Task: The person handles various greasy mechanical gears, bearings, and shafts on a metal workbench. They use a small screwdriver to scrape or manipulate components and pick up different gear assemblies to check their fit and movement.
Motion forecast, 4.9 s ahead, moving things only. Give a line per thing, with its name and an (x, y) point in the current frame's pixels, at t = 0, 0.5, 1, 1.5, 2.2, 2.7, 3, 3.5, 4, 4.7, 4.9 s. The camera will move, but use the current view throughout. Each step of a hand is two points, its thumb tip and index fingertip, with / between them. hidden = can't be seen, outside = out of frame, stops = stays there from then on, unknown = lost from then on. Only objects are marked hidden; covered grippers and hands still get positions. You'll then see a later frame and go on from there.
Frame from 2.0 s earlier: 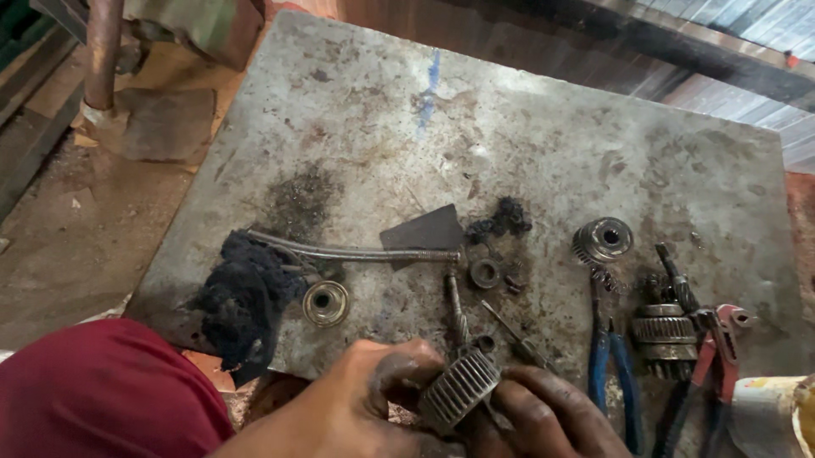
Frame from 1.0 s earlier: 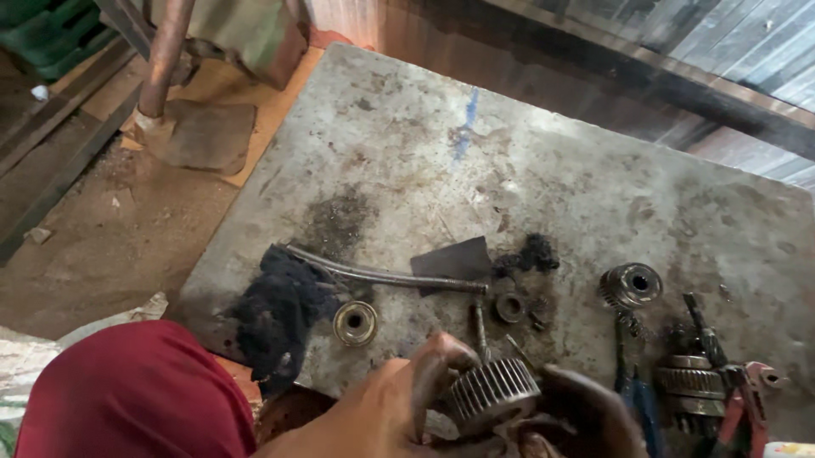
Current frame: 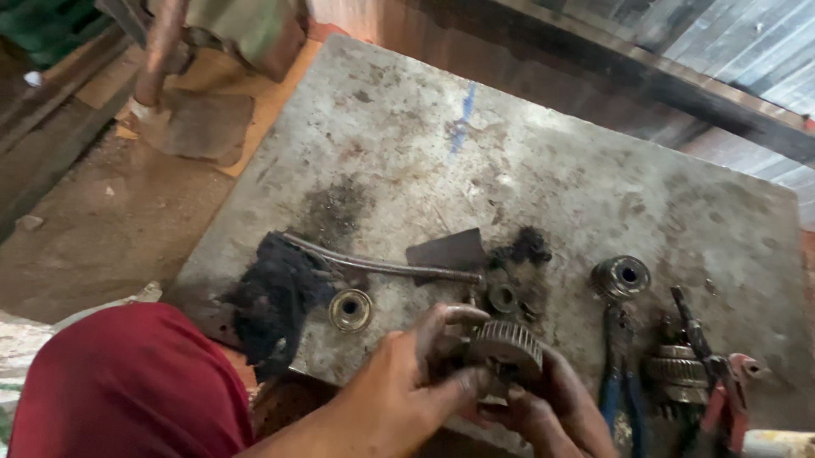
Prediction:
large toothed steel gear: (504, 355) (492, 358) (520, 359) (516, 361) (436, 317) (464, 359) (454, 345) (447, 345) (448, 337) (453, 335) (454, 332)
small dark metal pin: (534, 305) (534, 305) (534, 305) (534, 305) (534, 305) (534, 305) (534, 305) (534, 305) (535, 294) (540, 308) (516, 348)
left hand: (483, 377)/(493, 327) (472, 372)/(486, 335) (479, 382)/(492, 350) (482, 392)/(493, 357) (462, 356)/(465, 323) (475, 399)/(477, 329) (478, 385)/(479, 337) (460, 371)/(470, 342) (415, 314)/(440, 321) (418, 313)/(437, 314) (419, 314)/(442, 309)
right hand: (523, 381)/(514, 344) (504, 388)/(525, 330) (557, 380)/(565, 327) (555, 389)/(563, 338) (622, 343)/(633, 318) (550, 369)/(556, 343) (560, 365)/(564, 343) (561, 340)/(570, 323) (545, 299)/(556, 273) (554, 322)/(562, 315) (533, 358)/(530, 344)

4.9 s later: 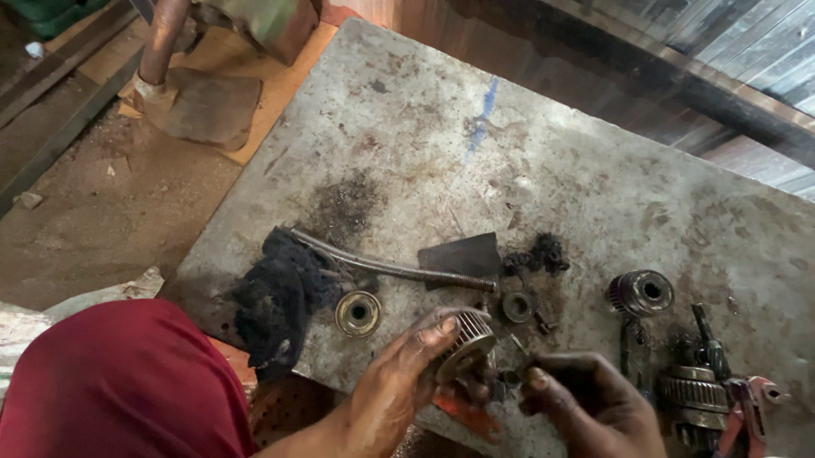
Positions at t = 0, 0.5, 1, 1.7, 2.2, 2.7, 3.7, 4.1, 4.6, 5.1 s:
large toothed steel gear: (461, 346) (453, 339) (466, 411) (452, 399) (448, 413) (452, 403) (439, 368) (441, 366) (439, 360) (446, 370)
small dark metal pin: (528, 369) (547, 356) (508, 377) (495, 375) (485, 373) hidden hidden hidden hidden hidden
left hand: (426, 328)/(448, 319) (425, 322)/(473, 317) (492, 385)/(492, 393) (472, 416)/(481, 358) (460, 368)/(481, 378) (457, 349)/(485, 366) (422, 323)/(459, 337) (430, 323)/(454, 357) (407, 313)/(460, 351) (436, 328)/(460, 354)
right hand: (544, 378)/(541, 361) (559, 366)/(555, 344) (520, 393)/(521, 378) (578, 335)/(587, 313) (491, 392)/(487, 361) (535, 381)/(529, 365) (467, 389)/(476, 372) (457, 393)/(464, 370) (466, 406)/(468, 374) (457, 421)/(456, 386)

